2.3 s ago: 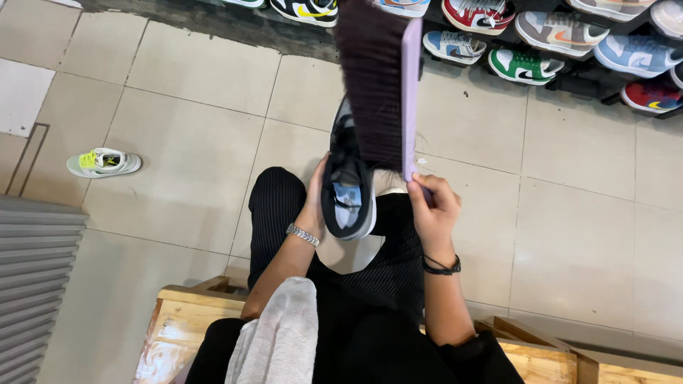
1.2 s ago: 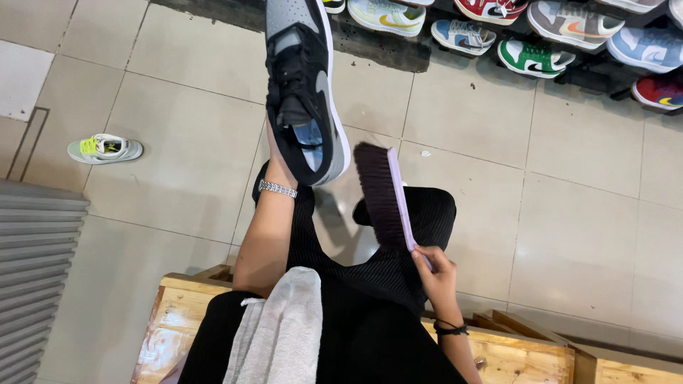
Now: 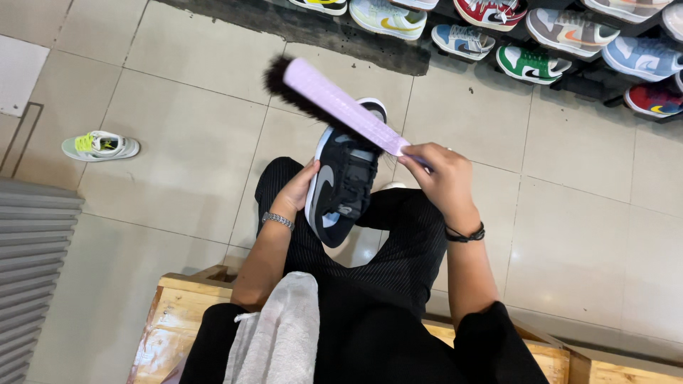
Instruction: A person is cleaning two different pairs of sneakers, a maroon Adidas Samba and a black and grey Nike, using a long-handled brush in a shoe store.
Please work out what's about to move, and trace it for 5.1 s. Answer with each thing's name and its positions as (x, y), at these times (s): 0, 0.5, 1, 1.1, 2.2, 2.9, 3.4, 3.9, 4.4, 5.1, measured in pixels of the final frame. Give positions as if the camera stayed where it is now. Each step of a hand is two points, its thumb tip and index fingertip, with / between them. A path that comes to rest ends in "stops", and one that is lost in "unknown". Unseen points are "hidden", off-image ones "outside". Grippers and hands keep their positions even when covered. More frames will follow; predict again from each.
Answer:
black and grey Nike sneaker: (345, 174) (339, 168) (336, 171) (339, 174) (344, 175) (358, 176) (374, 158) (376, 164) (379, 171) (376, 165)
lilac brush with dark bristles: (341, 110) (442, 149) (416, 111) (447, 133) (413, 129) (427, 185) (431, 173) (448, 141) (447, 150) (464, 144)
left hand: (325, 154)/(338, 143) (318, 159)/(337, 151) (315, 165)/(331, 155) (317, 165)/(334, 156) (323, 159)/(343, 159) (334, 165)/(353, 162) (345, 161)/(367, 154) (348, 169)/(367, 164) (357, 165)/(367, 159) (349, 153)/(356, 158)
right hand: (400, 164)/(404, 159) (471, 194)/(479, 192) (461, 153)/(467, 145) (481, 172)/(490, 168) (442, 182)/(450, 177) (437, 241)/(442, 237) (438, 237)/(441, 232) (439, 222)/(439, 214) (442, 227)/(441, 222) (455, 222)/(454, 219)

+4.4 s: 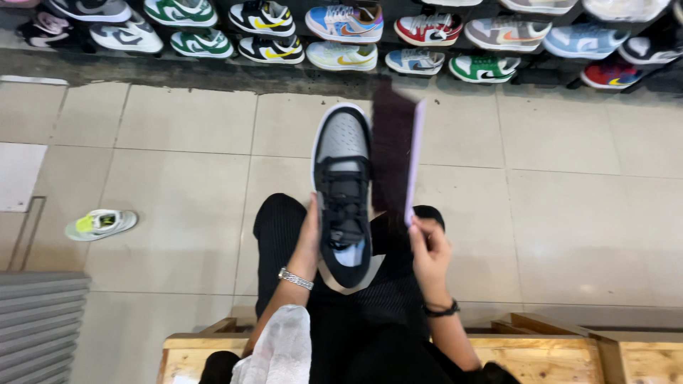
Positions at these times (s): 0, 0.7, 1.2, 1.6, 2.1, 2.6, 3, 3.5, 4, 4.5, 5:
black and grey Nike sneaker: (343, 192) (340, 187) (329, 161) (361, 206) (339, 166) (341, 148) (349, 143) (338, 127) (329, 125) (321, 141) (318, 164)
lilac brush with dark bristles: (402, 160) (413, 152) (393, 214) (422, 101) (394, 212) (403, 216) (415, 199) (378, 237) (389, 231) (383, 204) (394, 167)
left hand: (319, 190)/(332, 184) (310, 182)/(323, 184) (298, 175)/(316, 169) (332, 198)/(338, 192) (310, 163)/(328, 168) (311, 150)/(347, 151) (316, 150)/(349, 143) (298, 149)/(328, 137) (316, 159)/(307, 137) (339, 178)/(321, 151) (348, 203)/(327, 166)
right hand: (416, 232)/(414, 227) (424, 225)/(423, 222) (412, 272)/(409, 267) (432, 184)/(432, 183) (415, 265)/(415, 263) (421, 270)/(423, 268) (426, 263)/(429, 259) (410, 287)/(415, 283) (411, 288)/(414, 284) (410, 256)/(414, 256) (412, 238)/(416, 239)

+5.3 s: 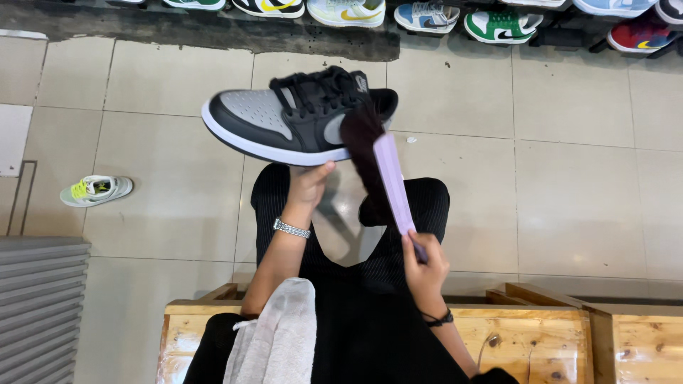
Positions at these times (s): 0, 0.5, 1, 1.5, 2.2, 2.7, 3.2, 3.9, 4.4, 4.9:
black and grey Nike sneaker: (302, 117) (346, 157) (318, 119) (327, 142) (355, 186) (353, 197) (358, 198) (350, 188) (337, 184) (364, 202)
lilac brush with dark bristles: (385, 179) (350, 135) (385, 203) (368, 138) (446, 124) (427, 119) (430, 100) (401, 118) (418, 148) (318, 144)
left hand: (340, 164)/(312, 126) (365, 202)/(333, 145) (340, 177)/(307, 130) (348, 192)/(317, 138) (317, 187)/(343, 165) (317, 186)/(342, 181) (331, 182)/(355, 186) (316, 170)/(342, 173) (304, 174)/(331, 177) (339, 185)/(342, 181)
right hand: (406, 242)/(410, 244) (393, 206)/(400, 206) (409, 249)/(412, 247) (420, 199)/(425, 198) (482, 195)/(488, 195) (469, 186)/(477, 180) (468, 162)/(476, 158) (463, 167)/(469, 168) (465, 188)/(469, 187) (395, 173)/(398, 171)

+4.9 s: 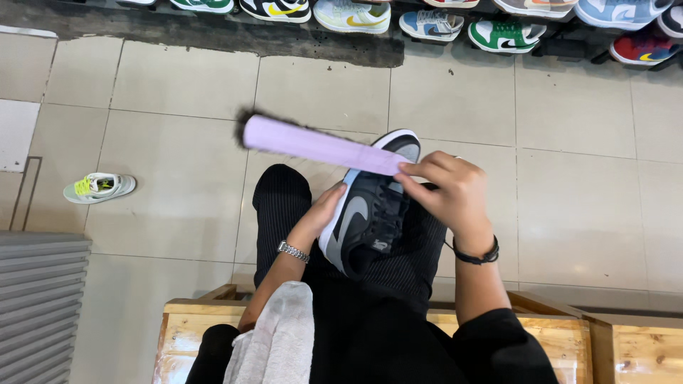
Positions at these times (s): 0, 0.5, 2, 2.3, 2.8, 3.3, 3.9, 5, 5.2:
black and grey Nike sneaker: (368, 206) (328, 174) (280, 121) (302, 137) (286, 129) (315, 150) (310, 144) (336, 164) (316, 145)
lilac brush with dark bristles: (326, 147) (448, 139) (408, 178) (386, 163) (424, 172) (395, 121) (406, 141) (379, 160) (410, 186)
left hand: (343, 189)/(347, 185) (289, 170)/(321, 166) (308, 153)/(273, 132) (333, 169)/(299, 142) (290, 157)/(272, 138) (306, 167)/(294, 149) (282, 154)/(296, 143) (332, 169)/(356, 168) (311, 154)/(341, 159)
right hand: (401, 177)/(404, 175) (492, 190)/(500, 188) (428, 232)/(433, 232) (410, 220)/(414, 220) (442, 230)/(447, 230) (420, 200)/(426, 198) (421, 215)/(425, 213) (409, 222)/(415, 219) (431, 241)/(434, 239)

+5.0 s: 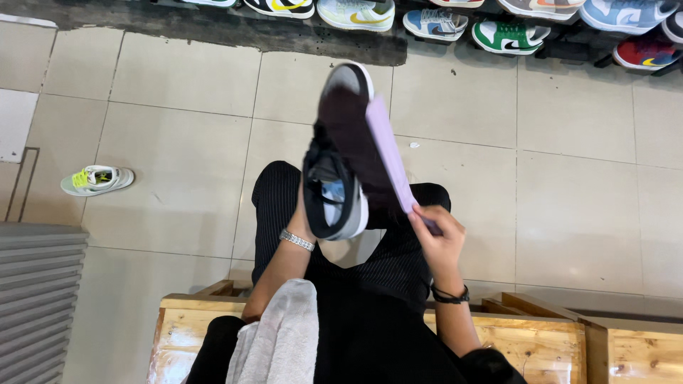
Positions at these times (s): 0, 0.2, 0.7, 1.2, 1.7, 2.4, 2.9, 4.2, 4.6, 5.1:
black and grey Nike sneaker: (336, 160) (316, 140) (343, 193) (335, 163) (341, 184) (320, 167) (357, 161) (336, 156) (345, 173) (334, 160)
lilac brush with dark bristles: (379, 158) (409, 184) (394, 119) (406, 180) (426, 169) (459, 129) (413, 173) (370, 166) (393, 159) (429, 148)
left hand: (332, 165)/(356, 165) (311, 149)/(341, 155) (305, 169)/(335, 165) (310, 154)/(317, 138) (320, 173)/(325, 160) (290, 163)/(319, 159) (350, 187)/(363, 194) (310, 168)/(324, 165) (321, 180)/(338, 176) (310, 178)/(327, 167)
right hand: (408, 220)/(413, 218) (429, 240)/(433, 238) (413, 198)/(418, 195) (426, 240)/(431, 237) (472, 212)/(477, 204) (484, 185)/(492, 179) (406, 218)/(388, 220) (417, 213)/(425, 196) (428, 212)/(434, 197) (464, 192)/(473, 177)

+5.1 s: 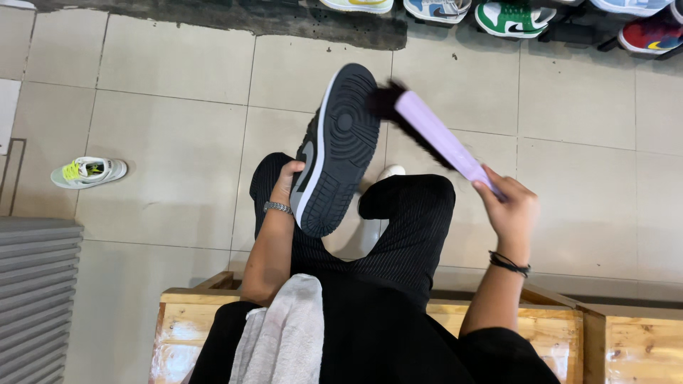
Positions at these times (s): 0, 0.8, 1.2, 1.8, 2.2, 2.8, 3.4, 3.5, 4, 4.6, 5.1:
black and grey Nike sneaker: (336, 149) (321, 142) (350, 172) (349, 164) (329, 159) (345, 170) (342, 155) (343, 159) (338, 152) (347, 152) (340, 146)
lilac brush with dark bristles: (435, 137) (436, 135) (374, 79) (454, 131) (369, 75) (396, 114) (438, 145) (439, 149) (380, 131) (337, 146) (445, 157)
left hand: (312, 168)/(329, 157) (297, 169)/(326, 152) (324, 180)/(346, 169) (321, 181)/(342, 163) (301, 186)/(329, 157) (319, 185)/(340, 166) (318, 175)/(334, 164) (319, 175)/(336, 165) (313, 170)/(332, 160) (322, 164)/(338, 154) (316, 167)/(332, 156)
right hand: (471, 182)/(482, 166) (463, 182)/(474, 170) (426, 141)/(436, 125) (484, 185)/(494, 173) (431, 136)/(444, 119) (446, 167)/(458, 151) (472, 193)/(481, 181) (470, 199)/(482, 187) (425, 175)/(434, 159) (393, 188)/(401, 174) (476, 206)/(487, 196)

